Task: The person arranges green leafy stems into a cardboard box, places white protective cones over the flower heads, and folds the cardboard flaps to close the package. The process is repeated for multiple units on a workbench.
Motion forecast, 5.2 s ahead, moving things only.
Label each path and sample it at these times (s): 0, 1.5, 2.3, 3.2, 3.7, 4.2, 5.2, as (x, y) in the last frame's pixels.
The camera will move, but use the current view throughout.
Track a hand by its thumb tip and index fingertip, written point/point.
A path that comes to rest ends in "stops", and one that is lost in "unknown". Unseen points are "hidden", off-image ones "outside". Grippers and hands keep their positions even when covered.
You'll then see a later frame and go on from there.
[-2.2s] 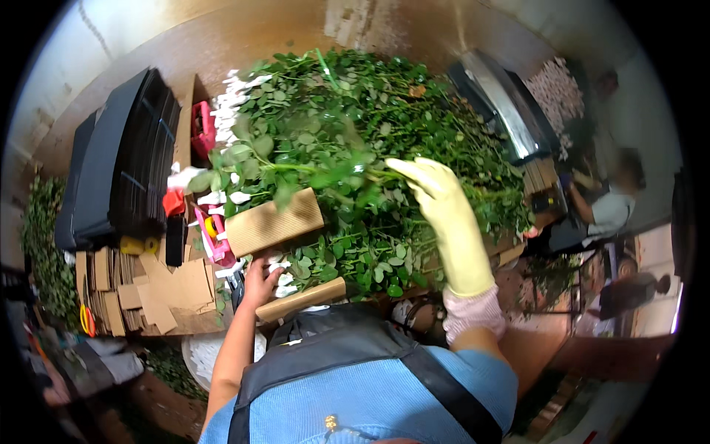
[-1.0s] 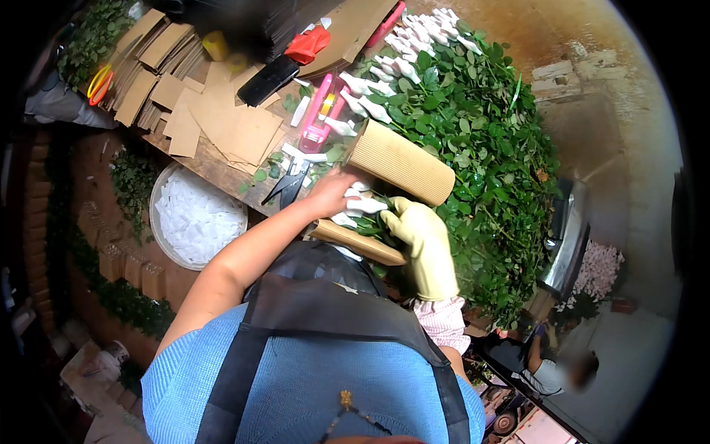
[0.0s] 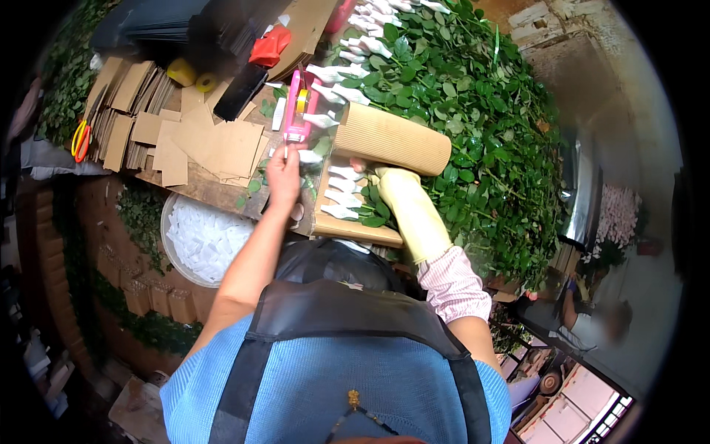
white mesh bud sleeve: (307, 158) (308, 186) hidden hidden hidden hidden hidden
left hand: (294, 145)/(305, 153) (325, 192)/(307, 189) (339, 203)/(327, 205) (338, 209)/(324, 169) (339, 218)/(335, 173) (343, 206)/(335, 174) (340, 195)/(334, 182)
right hand: (366, 178)/(376, 172) (364, 204)/(363, 197) (364, 215)/(362, 209) (360, 214)/(364, 210) (355, 206)/(358, 203) (358, 208)/(359, 200) (353, 177)/(361, 173)

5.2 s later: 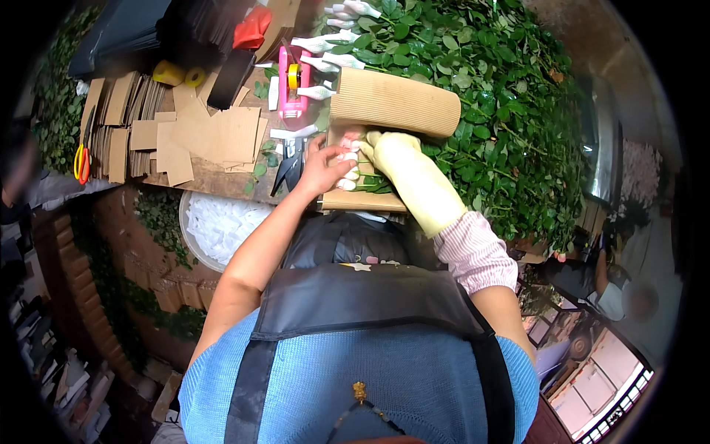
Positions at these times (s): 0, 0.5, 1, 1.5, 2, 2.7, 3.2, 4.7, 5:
brown corrugated cardboard wrap: (383, 124) (383, 124) (384, 123) (383, 122) (386, 130) (381, 184) (382, 160) (370, 159) (375, 157)
left hand: (351, 167)/(343, 154) (354, 159)/(340, 140) (354, 155)/(341, 141) (355, 154)/(342, 139) (355, 153)/(343, 135) (371, 176)/(384, 147) (374, 185)/(395, 153) (325, 163)/(332, 139) (347, 172)/(348, 165)
right hand: (361, 147)/(370, 141) (366, 160)/(369, 151) (376, 153)/(358, 139) (362, 154)/(358, 143) (463, 123)/(455, 108) (389, 177)/(383, 155) (377, 204)/(376, 188) (370, 155)/(375, 164) (367, 164)/(380, 172)

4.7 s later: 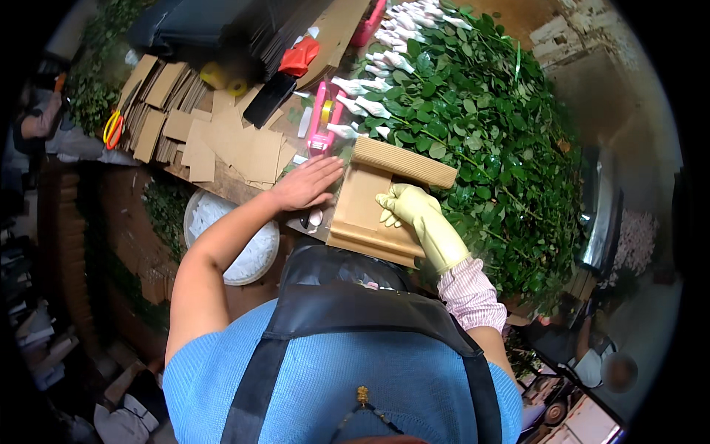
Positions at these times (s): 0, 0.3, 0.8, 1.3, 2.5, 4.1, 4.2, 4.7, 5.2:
brown corrugated cardboard wrap: (379, 200) (381, 199) (377, 201) (381, 197) (374, 202) (389, 187) (385, 188) (382, 188) (386, 182)
leafy rose stem: hidden hidden (473, 154) (447, 250) (428, 239) (428, 239) (428, 239) hidden hidden
leafy rose stem: hidden hidden hidden hidden (506, 63) (439, 229) (439, 233) (437, 234) hidden
leafy rose stem: hidden hidden hidden hidden hidden (505, 81) (505, 81) (490, 79) (457, 215)
left hand: (338, 195)/(349, 175) (355, 208)/(358, 202) (347, 207)/(354, 199) (351, 226)/(367, 193) (349, 236)/(354, 225) (360, 227)/(375, 179) (357, 228)/(373, 203) (358, 214)/(370, 206) (359, 209)/(367, 173)
right hand: (379, 197)/(383, 206) (376, 204)/(386, 214) (475, 166)/(474, 153) (465, 264)/(459, 261) (499, 76)/(503, 67) (455, 243)/(457, 243) (459, 255)/(460, 243) (497, 77)/(495, 68) (426, 206)/(436, 214)

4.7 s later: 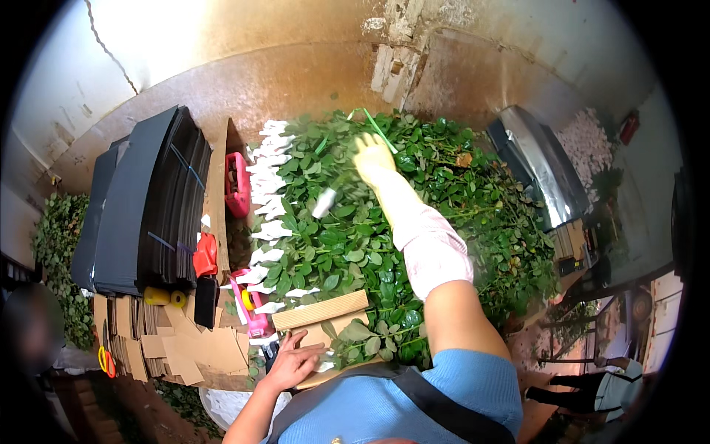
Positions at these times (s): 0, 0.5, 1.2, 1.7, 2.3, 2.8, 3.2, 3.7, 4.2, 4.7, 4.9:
leafy rose stem: (355, 169) (393, 318) (385, 334) (385, 334) (385, 334) (385, 334) (385, 334) (385, 334) (385, 334) hidden hidden
leafy rose stem: hidden hidden hidden hidden hidden (367, 166) (375, 229) (363, 267) hidden hidden hidden
leafy rose stem: hidden hidden hidden hidden hidden hidden hidden (379, 200) (390, 206) (395, 306) (397, 306)
green plastic strap: (378, 130) (378, 130) (378, 130) (351, 137) (363, 121) stops
left hand: (320, 362)/(326, 350) (321, 355)/(309, 326) (323, 354)/(323, 347) (326, 357)/(325, 346) (323, 348)/(321, 339) (319, 349)/(317, 339) (319, 350)/(316, 340) (321, 345)/(319, 336) (317, 343)/(315, 338) (315, 341)/(299, 319) (314, 344)/(297, 320)
right hand: (361, 160)/(356, 152) (360, 333)/(376, 329) (371, 162)/(368, 149) (350, 130)/(365, 132) (375, 230)/(363, 211) (373, 174)/(367, 157) (376, 238)/(356, 230) (399, 192)/(397, 171) (422, 205)/(414, 193) (432, 299)/(430, 300) (438, 300)/(435, 298)

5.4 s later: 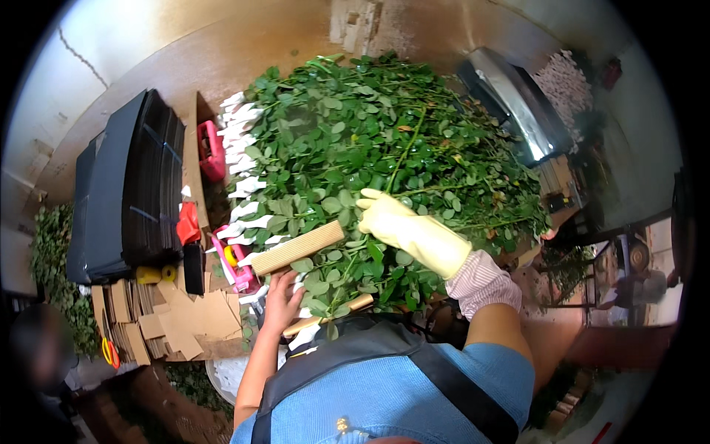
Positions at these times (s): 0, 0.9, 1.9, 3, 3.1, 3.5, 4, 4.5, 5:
leafy rose stem: (372, 202) (338, 253) stops
white mesh bud sleeve: hidden (303, 260) (267, 299) (248, 313) (264, 310) (257, 309) (293, 309) (252, 354) hidden
white mesh bud sleeve: hidden hidden (299, 301) (299, 301) (299, 301) (279, 300) hidden hidden hidden
white mesh bud sleeve: hidden (302, 314) (302, 314) (302, 314) (302, 314) (302, 314) (305, 311) (252, 335) hidden
left hand: (302, 291)/(295, 273) (310, 284)/(297, 267) (268, 289)/(266, 292) (259, 301)/(263, 305) (271, 301)/(270, 305) (267, 300)/(273, 305) (306, 310)/(298, 311) (251, 336)/(254, 342) (315, 306)/(286, 281)
right hand: (373, 231)/(371, 233) (327, 264)/(332, 245) (326, 265)/(329, 255) (330, 275)/(319, 259) (330, 276)/(318, 259) (329, 270)/(320, 257) (329, 302)/(328, 296) (337, 296)/(337, 295) (331, 294)/(332, 293)

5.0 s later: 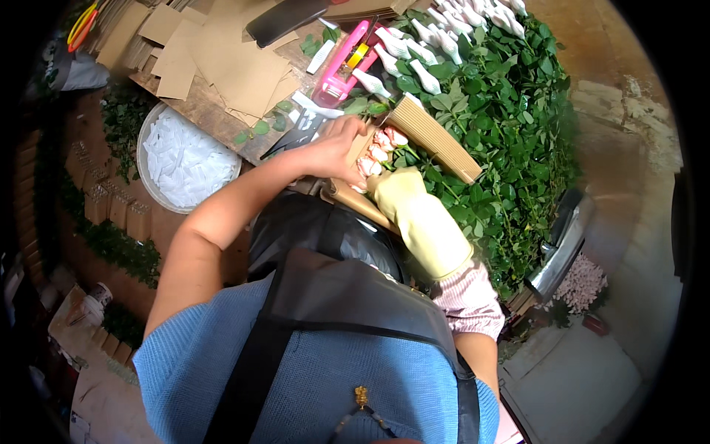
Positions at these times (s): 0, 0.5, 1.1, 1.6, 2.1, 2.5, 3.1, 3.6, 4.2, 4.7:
brown corrugated cardboard wrap: (410, 155) (413, 159) (412, 158) (407, 158) (408, 151) (408, 153) (406, 150) (378, 185) (386, 192) (425, 211)
left hand: (360, 182)/(361, 133) (358, 191)/(367, 164) (367, 184)/(366, 163) (365, 174)/(366, 151) (360, 164)/(357, 143) (367, 153)/(363, 133) (365, 147)/(364, 133) (363, 140)/(361, 130) (368, 144)/(365, 131) (363, 148)/(370, 127)
right hand: (379, 189)/(377, 186) (381, 186)/(384, 176) (389, 176)/(398, 167) (384, 173)/(386, 172) (382, 154)/(390, 152) (383, 163)/(388, 164) (385, 157)/(388, 141) (432, 245)/(414, 252) (389, 253)/(380, 260) (454, 263)/(443, 241)

